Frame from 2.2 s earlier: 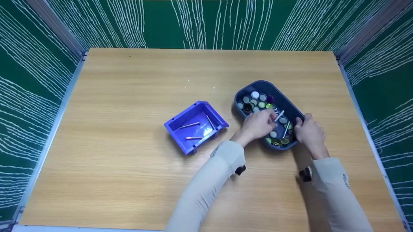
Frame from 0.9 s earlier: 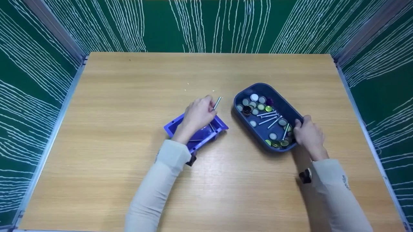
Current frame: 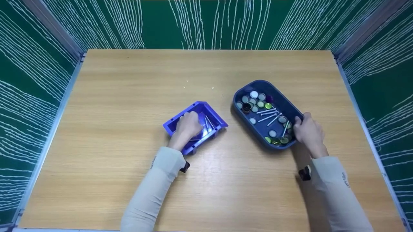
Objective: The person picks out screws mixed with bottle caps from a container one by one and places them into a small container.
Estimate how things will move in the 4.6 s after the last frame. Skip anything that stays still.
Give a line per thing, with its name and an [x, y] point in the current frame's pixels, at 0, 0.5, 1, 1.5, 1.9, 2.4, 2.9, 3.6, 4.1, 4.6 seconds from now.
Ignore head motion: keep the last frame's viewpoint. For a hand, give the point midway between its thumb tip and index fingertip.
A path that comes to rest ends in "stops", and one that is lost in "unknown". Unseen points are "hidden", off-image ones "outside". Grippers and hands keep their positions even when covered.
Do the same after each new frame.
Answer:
left hand: [206, 124] [210, 117] [226, 107] [246, 101] [268, 108] [291, 129] [296, 135] [291, 137] [285, 135] [283, 138]

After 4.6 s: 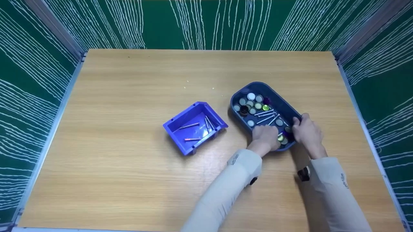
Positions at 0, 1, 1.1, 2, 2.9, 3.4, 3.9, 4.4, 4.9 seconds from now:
silver screw: [280, 135] [282, 138] [283, 136] [283, 122] [264, 111] [246, 102] [218, 98] [201, 115] [197, 125]
left hand: [283, 139] [284, 138] [284, 137] [285, 126] [269, 116] [252, 108] [224, 104] [204, 119] [201, 128]
right hand: [306, 119] [306, 118] [306, 117] [299, 109] stops

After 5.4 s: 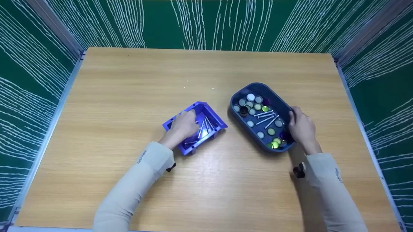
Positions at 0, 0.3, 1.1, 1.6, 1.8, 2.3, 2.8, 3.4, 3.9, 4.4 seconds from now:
left hand: [204, 121] [215, 114] [250, 98] [269, 112] [274, 120] [274, 130] [271, 130] [268, 127] [271, 128] [270, 129]

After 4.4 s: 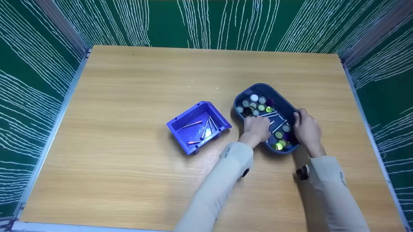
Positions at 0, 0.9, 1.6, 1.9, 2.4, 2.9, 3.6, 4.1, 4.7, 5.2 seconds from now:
silver screw: [271, 123] [273, 120] [272, 111] [267, 105] [242, 100] [214, 107] [200, 121] [198, 124] stops
left hand: [275, 130] [279, 121] [279, 115] [274, 109] [251, 105] [222, 110] [204, 124] [202, 123] [217, 114] [241, 102]

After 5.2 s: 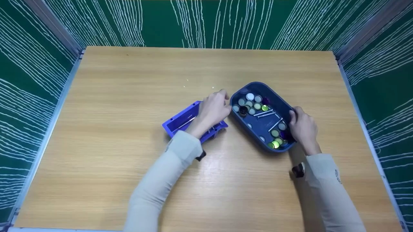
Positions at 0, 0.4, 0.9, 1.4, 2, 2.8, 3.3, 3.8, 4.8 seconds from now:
silver screw: [263, 113] [263, 113] [263, 113] [263, 113] [266, 119] [267, 124] [265, 124] [265, 124] [266, 121]
left hand: [237, 101] [255, 98] [272, 114] [279, 121] [268, 125] stops

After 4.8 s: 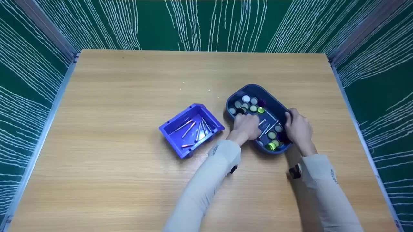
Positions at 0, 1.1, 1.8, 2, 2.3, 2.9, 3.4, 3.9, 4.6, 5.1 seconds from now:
silver screw: [262, 122] [261, 111] [242, 99] [234, 107] [217, 111] [196, 125] [197, 135] [194, 134] stops
left hand: [264, 125] [266, 113] [246, 102] [238, 109] [222, 113] [200, 124] [200, 129] [207, 118] [229, 104] [254, 107]

